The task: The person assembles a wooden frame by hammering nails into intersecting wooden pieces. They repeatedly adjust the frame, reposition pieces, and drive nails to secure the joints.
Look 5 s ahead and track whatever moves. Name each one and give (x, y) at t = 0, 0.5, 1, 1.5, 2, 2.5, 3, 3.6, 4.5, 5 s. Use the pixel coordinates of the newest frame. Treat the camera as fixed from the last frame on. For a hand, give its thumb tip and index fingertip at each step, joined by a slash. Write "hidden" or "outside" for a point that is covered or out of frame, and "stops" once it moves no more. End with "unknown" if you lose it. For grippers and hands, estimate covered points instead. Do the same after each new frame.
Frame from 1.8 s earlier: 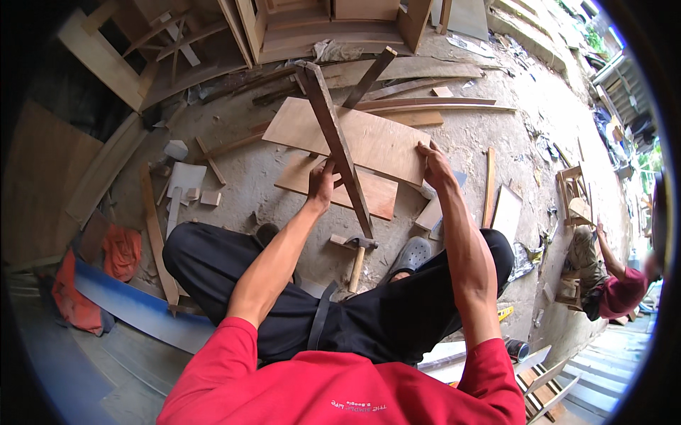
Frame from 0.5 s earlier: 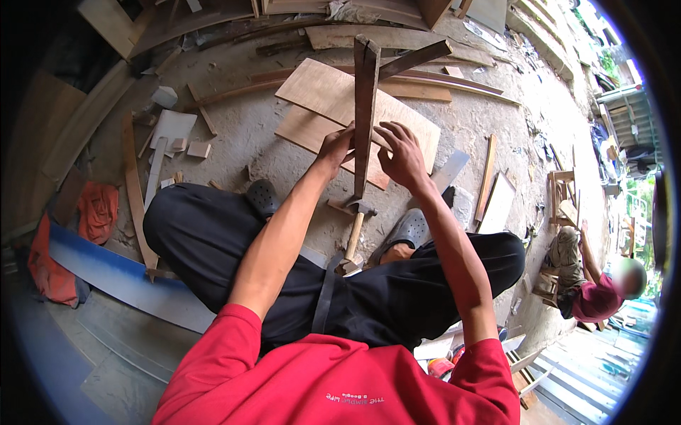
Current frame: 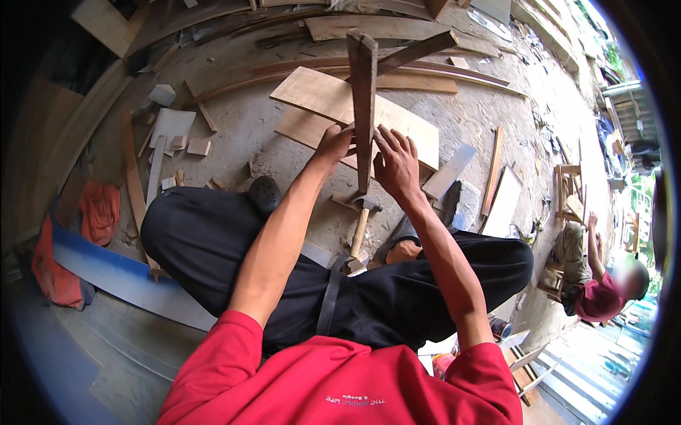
wooden frame of two dark rails and a cross board: (364, 149) (361, 153) (359, 154) (345, 153) (331, 157) (331, 106) (404, 140) (404, 150) (409, 161) (383, 159)
thin light plywood panel: (356, 115) (395, 113) (413, 112) (390, 104) (372, 108) (413, 88) (399, 90) (394, 77) (413, 93) (399, 80)
left hand: (363, 124)/(368, 131) (355, 128)/(359, 133) (347, 131)/(349, 130) (332, 136)/(342, 131) (309, 141)/(313, 133) (337, 76)/(358, 78) (333, 78)/(353, 89) (337, 93)/(349, 101) (336, 99)/(330, 112) (273, 124)/(277, 141)
right hand: (379, 154)/(377, 130) (411, 139)/(433, 128) (421, 143)/(441, 138) (389, 83)/(398, 71) (352, 82)/(350, 72) (415, 76)/(429, 46) (401, 91)/(410, 88) (405, 84)/(419, 86) (392, 84)/(409, 93) (380, 75)/(400, 86)

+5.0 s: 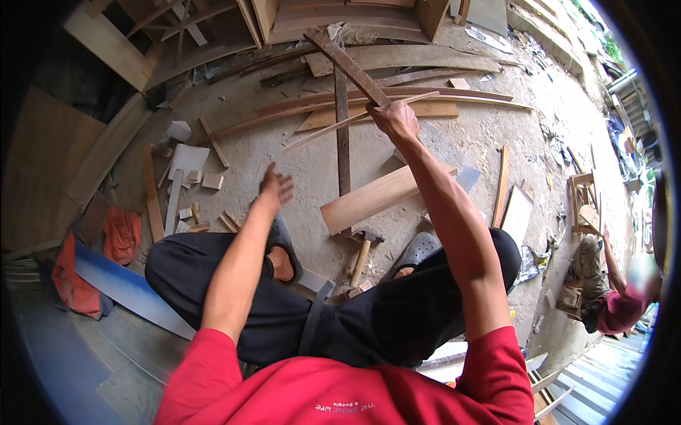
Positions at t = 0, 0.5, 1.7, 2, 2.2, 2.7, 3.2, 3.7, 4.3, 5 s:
wooden frame of two dark rails and a cross board: (378, 191) (362, 205) (373, 201) (376, 193) (370, 189) (318, 188) (304, 187) (325, 200) (323, 199) (312, 200)
thin light plywood panel: (360, 118) (345, 129) (339, 137) (349, 150) (349, 150) (349, 150) (349, 150) (349, 150) (349, 150) (354, 174)
left hand: (276, 161)/(283, 176) (307, 198)/(305, 200) (290, 203)/(289, 210) (327, 203)/(321, 214) (327, 205)/(325, 206) (270, 158)/(265, 163) (275, 142)/(268, 143) (303, 153)/(295, 150) (309, 160)/(299, 148) (360, 194)/(353, 189)
right hand: (368, 109)/(390, 118) (373, 115)/(394, 126) (359, 173)/(377, 181) (371, 204)/(387, 211) (364, 197)/(376, 204) (303, 198)/(309, 201) (276, 195)/(280, 200) (297, 202)/(298, 208) (354, 216)/(368, 222) (344, 243)/(359, 228)

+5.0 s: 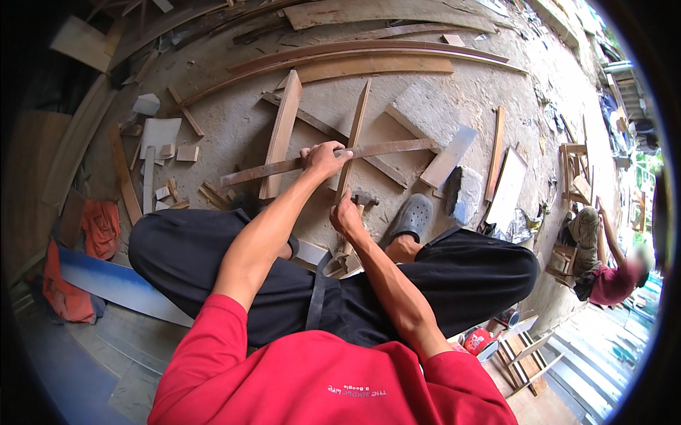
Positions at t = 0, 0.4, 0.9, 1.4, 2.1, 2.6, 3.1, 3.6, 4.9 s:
left hand: (352, 155)/(342, 149) (354, 155)/(348, 152) (351, 154)/(347, 151) (353, 154)/(348, 150) (354, 156)/(350, 153) (351, 160)/(345, 149) (336, 163)/(329, 169) (342, 185)/(336, 165) (344, 192)/(345, 198)
right hand: (335, 207)/(350, 190) (338, 208)/(349, 191) (335, 208)/(346, 190) (368, 195)/(368, 202) (391, 166)/(388, 133) (390, 166)/(386, 133) (386, 161)/(381, 132) (388, 161)/(382, 133) (392, 176)/(391, 135)

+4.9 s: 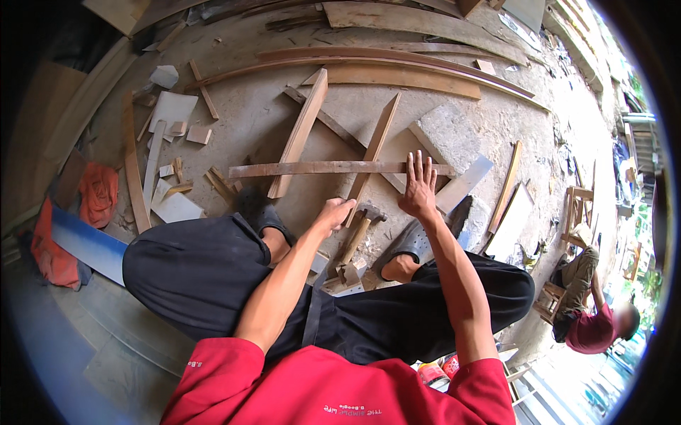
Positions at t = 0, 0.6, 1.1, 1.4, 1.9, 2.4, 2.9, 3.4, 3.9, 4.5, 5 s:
wooden frame of two dark rails and a cross board: (317, 167) (328, 166) (329, 166) (329, 166) (328, 166) (322, 162) (330, 172) stops
thin light plywood panel: (373, 154) (376, 146) (377, 144) (378, 140) (379, 140) (377, 156) stops
left hand: (355, 202)/(354, 208) (351, 212)/(345, 204) (369, 187)/(353, 190) (367, 173)/(358, 182) (369, 174)/(359, 185) (338, 183)/(331, 182) (363, 168)/(363, 181) (423, 193)/(419, 200) (380, 207)/(378, 211) (366, 212)/(363, 212) (373, 212)/(372, 212)
right hand: (406, 195)/(412, 154) (402, 194)/(409, 154) (403, 192)/(408, 154) (403, 192)/(408, 154) (403, 194)/(408, 154) (402, 182)/(405, 149) (422, 219)/(438, 198) (415, 255)/(416, 251) (383, 235)/(383, 233) (373, 220)/(371, 222) (372, 218)/(369, 220)

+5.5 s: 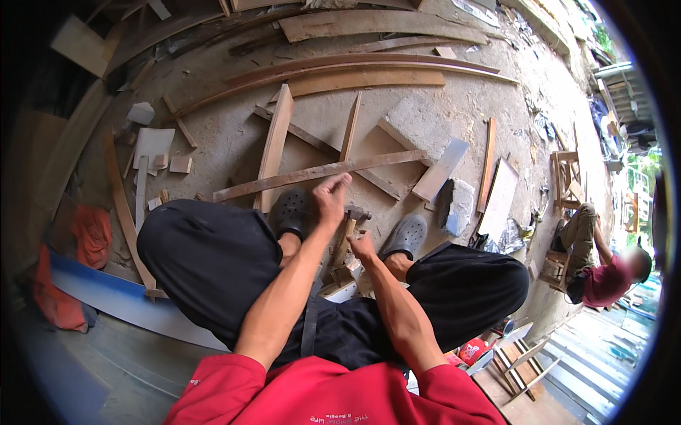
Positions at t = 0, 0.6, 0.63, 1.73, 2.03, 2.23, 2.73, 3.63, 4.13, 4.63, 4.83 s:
claw hammer with wooden handle: (349, 232) (345, 229) (345, 229) (345, 229) (345, 229) (345, 228) (347, 229) (381, 210) (362, 181) (357, 182) (369, 183)
small metal nail: (347, 177) (339, 166) (340, 167) (340, 165) stops
left hand: (346, 178)/(346, 179) (337, 167)/(336, 165) (338, 167)/(336, 165) (337, 166)/(334, 164) (337, 166)/(336, 163) (339, 165)/(338, 165) (342, 165)/(340, 164) (345, 167)/(344, 162) (345, 168)/(345, 163) (344, 169)/(344, 164) (340, 166)/(342, 161)
right hand: (344, 234)/(355, 232) (334, 241)/(347, 237) (335, 241)/(347, 237) (335, 241)/(348, 237) (336, 240)/(349, 236) (338, 239)/(350, 235) (339, 239)/(350, 234) (372, 205)/(372, 213) (354, 180)/(360, 181) (352, 182)/(359, 183) (360, 182)/(366, 184)

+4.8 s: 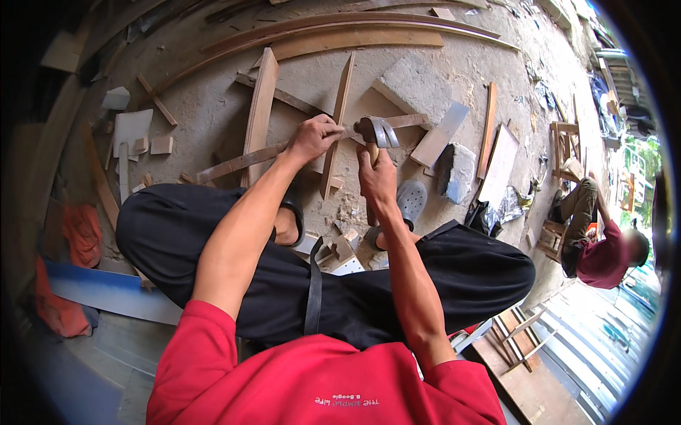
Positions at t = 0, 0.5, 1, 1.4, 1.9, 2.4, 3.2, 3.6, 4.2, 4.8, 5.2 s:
claw hammer with wooden handle: (373, 153) (379, 162) (370, 154) (370, 158) (368, 153) (360, 154) (372, 160) (372, 161) (360, 156) (376, 166) (367, 168)
left hand: (338, 132)/(341, 127) (329, 124)/(320, 133) (320, 121)/(303, 143) (315, 124)/(301, 142) (313, 125)/(302, 140) (315, 125)/(305, 141) (313, 125)/(302, 141) (313, 125)/(301, 141) (313, 124)/(302, 139) (337, 117)/(322, 127) (338, 123)/(321, 132)
right hand: (362, 150)/(368, 152) (369, 154)/(371, 165) (359, 149)/(364, 156) (358, 154)/(364, 161) (353, 150)/(361, 150) (353, 152)/(361, 147) (353, 154)/(360, 147) (356, 160)/(359, 152) (357, 163)/(361, 152) (368, 170)/(373, 163) (359, 171)/(366, 161)

